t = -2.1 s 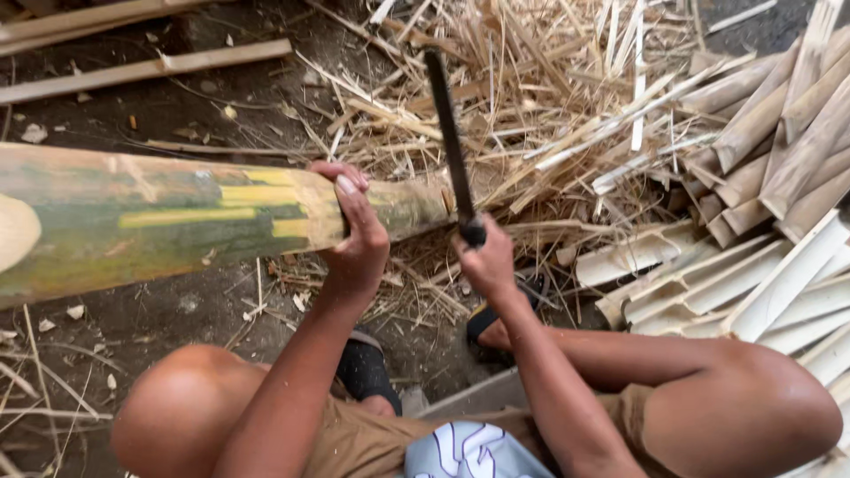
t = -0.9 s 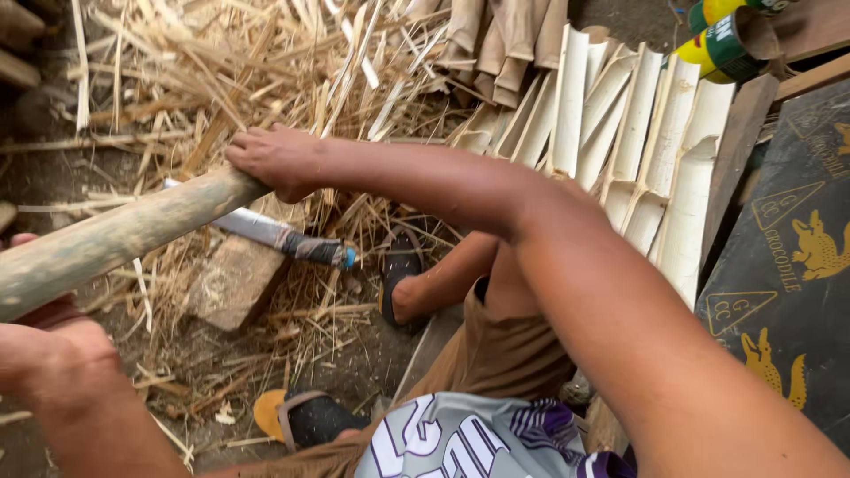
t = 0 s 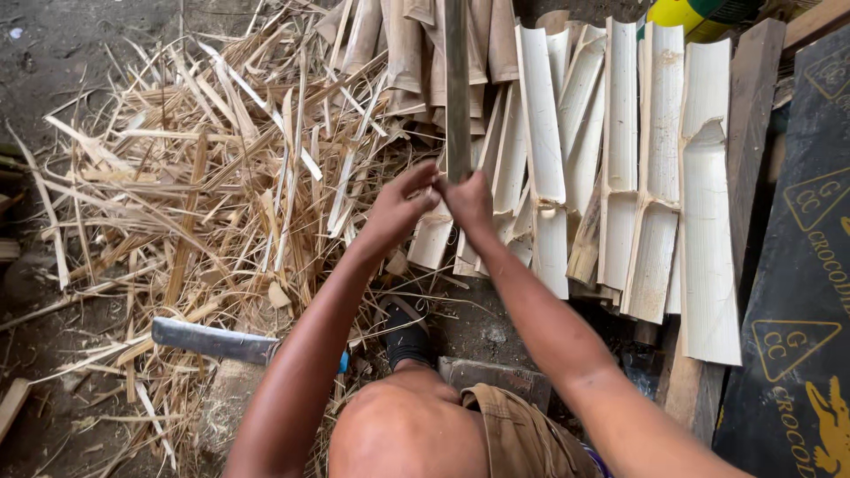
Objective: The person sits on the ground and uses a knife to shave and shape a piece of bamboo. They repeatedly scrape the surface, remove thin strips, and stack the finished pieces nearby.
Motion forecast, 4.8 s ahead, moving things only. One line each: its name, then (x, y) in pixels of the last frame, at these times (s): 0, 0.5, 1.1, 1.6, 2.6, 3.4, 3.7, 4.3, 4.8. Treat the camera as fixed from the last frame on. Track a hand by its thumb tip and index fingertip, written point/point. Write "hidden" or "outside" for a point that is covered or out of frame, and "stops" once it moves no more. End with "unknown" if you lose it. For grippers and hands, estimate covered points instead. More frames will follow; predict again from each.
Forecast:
green-skinned split bamboo piece: (457, 80) outside stops
large knife with black and blue handle: (239, 345) (239, 345) (239, 345) (239, 345) (234, 298) (200, 440) (20, 472) outside (82, 474)
pale split bamboo piece: (545, 159) (545, 159) (539, 161) (61, 415) outside outside outside outside outside
left hand: (437, 194)/(431, 153) (462, 223)/(468, 198) (419, 230)/(426, 207) (257, 234)/(252, 194) outside outside outside outside outside
right hand: (429, 174)/(457, 182) (494, 221)/(531, 183) (508, 197)/(548, 165) (355, 308)/(340, 237) (302, 343)/(284, 307) outside/(251, 470) outside outside outside

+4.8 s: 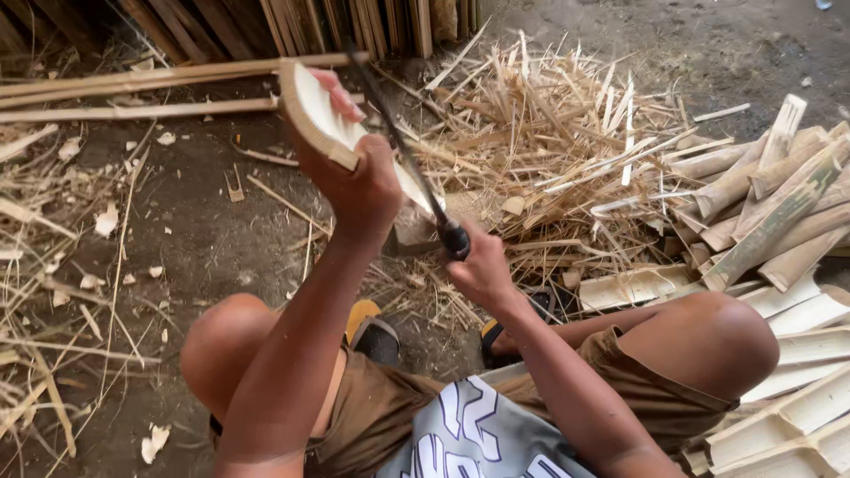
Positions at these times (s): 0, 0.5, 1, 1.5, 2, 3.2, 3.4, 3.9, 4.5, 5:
large knife with black and blue handle: (409, 162) (447, 229) (443, 212) (469, 230) (416, 168) (408, 190) (386, 171) (383, 183) (390, 196) (409, 205)
pale split bamboo piece: (345, 137) (342, 151) (286, 146) (293, 152) (380, 179) (385, 185) (382, 186) (363, 174) (363, 177) (345, 178)
left hand: (371, 144)/(332, 83) (354, 145)/(327, 92) (310, 151)/(208, 99) (305, 153)/(205, 92) (382, 177)/(323, 129) (381, 181)/(334, 142) (383, 179)/(323, 134) (361, 159)/(316, 119) (345, 179)/(301, 129) (332, 170)/(285, 124)
right hand: (453, 259)/(457, 249) (468, 272)/(472, 268) (449, 274)/(455, 265) (459, 266)/(469, 264) (453, 280)/(463, 262) (442, 274)/(451, 263) (439, 266)/(447, 252) (432, 262)/(441, 239) (421, 275)/(435, 259) (430, 277)/(439, 264)

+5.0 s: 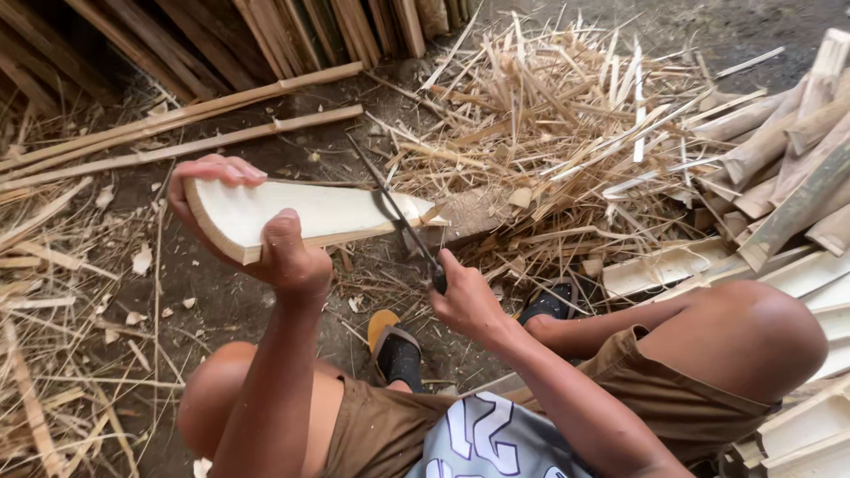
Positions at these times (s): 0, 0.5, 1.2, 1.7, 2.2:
large knife with black and blue handle: (398, 215) (389, 200) (437, 140) (438, 147) (421, 172)
pale split bamboo piece: (299, 214) (289, 198) (295, 177) (315, 148) (304, 145)
left hand: (283, 207)/(223, 171) (266, 200)/(194, 156) (317, 165)/(237, 113) (348, 144)/(277, 89) (335, 152)/(269, 95)
right hand: (427, 288)/(436, 273) (429, 280)/(431, 260) (442, 241)/(455, 233) (452, 245)/(464, 234) (444, 253)/(448, 238)

